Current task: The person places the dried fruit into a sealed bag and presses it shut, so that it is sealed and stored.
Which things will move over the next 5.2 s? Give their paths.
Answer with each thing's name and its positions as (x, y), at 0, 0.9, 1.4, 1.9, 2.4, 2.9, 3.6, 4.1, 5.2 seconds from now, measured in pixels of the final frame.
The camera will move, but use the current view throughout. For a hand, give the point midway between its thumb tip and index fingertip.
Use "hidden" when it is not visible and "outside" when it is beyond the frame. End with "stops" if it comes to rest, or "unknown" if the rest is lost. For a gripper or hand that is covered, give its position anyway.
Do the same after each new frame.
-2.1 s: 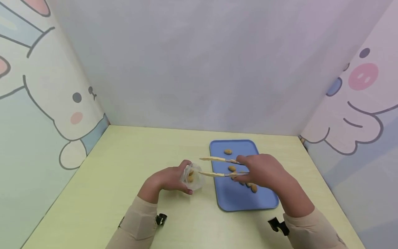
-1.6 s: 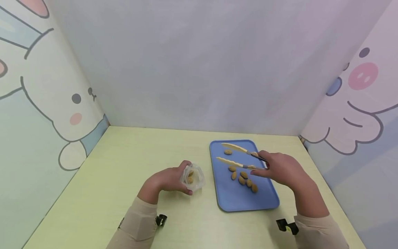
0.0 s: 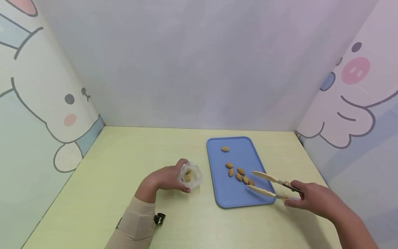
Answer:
cream-tipped metal tongs: (278, 189) (277, 194) (278, 194) (279, 193) (276, 188) (271, 185) (261, 183) (254, 183) (234, 179)
brown almond: (251, 183) (251, 183) (252, 184) (254, 181) (249, 178) (243, 174) (233, 173) (226, 173) (207, 173)
right hand: (293, 202) (294, 208) (293, 209) (294, 206) (292, 201) (285, 198) (274, 196) (267, 195) (247, 190)

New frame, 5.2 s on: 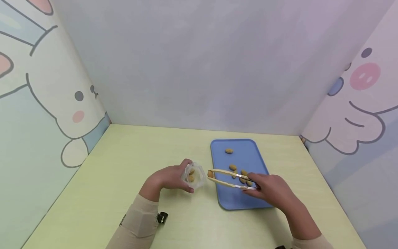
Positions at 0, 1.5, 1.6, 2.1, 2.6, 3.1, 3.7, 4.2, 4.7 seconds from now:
cream-tipped metal tongs: (238, 181) (223, 177) (225, 177) (238, 177) (247, 180) (257, 183) (270, 190) (276, 193) (276, 194)
brown almond: (211, 174) (194, 173) stops
right hand: (250, 192) (231, 185) (233, 185) (248, 189) (259, 192) (269, 196) (281, 203) (288, 208) (288, 210)

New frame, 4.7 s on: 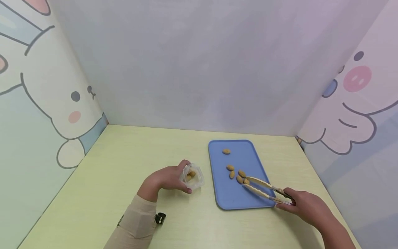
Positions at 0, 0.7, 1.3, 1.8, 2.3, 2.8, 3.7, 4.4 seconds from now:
cream-tipped metal tongs: (273, 193) (273, 193) (271, 190) (272, 192) (273, 195) (272, 191) (257, 176) (241, 167)
brown almond: (246, 181) (247, 182) (244, 178) (248, 183) (248, 182) (245, 178) (233, 165) (218, 157)
right hand: (285, 209) (284, 208) (280, 202) (284, 206) (284, 208) (282, 204) (269, 189) (253, 180)

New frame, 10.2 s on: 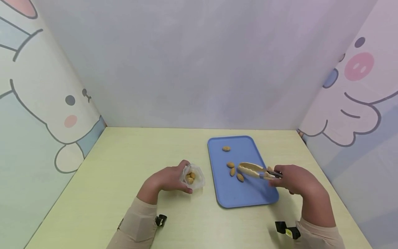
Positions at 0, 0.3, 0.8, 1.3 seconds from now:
cream-tipped metal tongs: (263, 174) (260, 169) (256, 164) (246, 164)
brown almond: (242, 167) (239, 160) (232, 152) (221, 153)
right hand: (274, 184) (272, 181) (267, 176) (258, 176)

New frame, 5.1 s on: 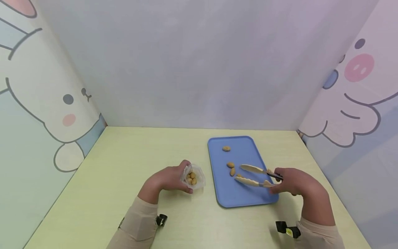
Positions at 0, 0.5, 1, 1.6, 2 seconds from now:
cream-tipped metal tongs: (262, 178) (263, 179) (263, 178) (258, 165) (246, 163)
brown almond: (240, 176) (240, 175) (240, 173) (235, 156) (221, 154)
right hand: (274, 188) (278, 192) (278, 192) (271, 179) (260, 177)

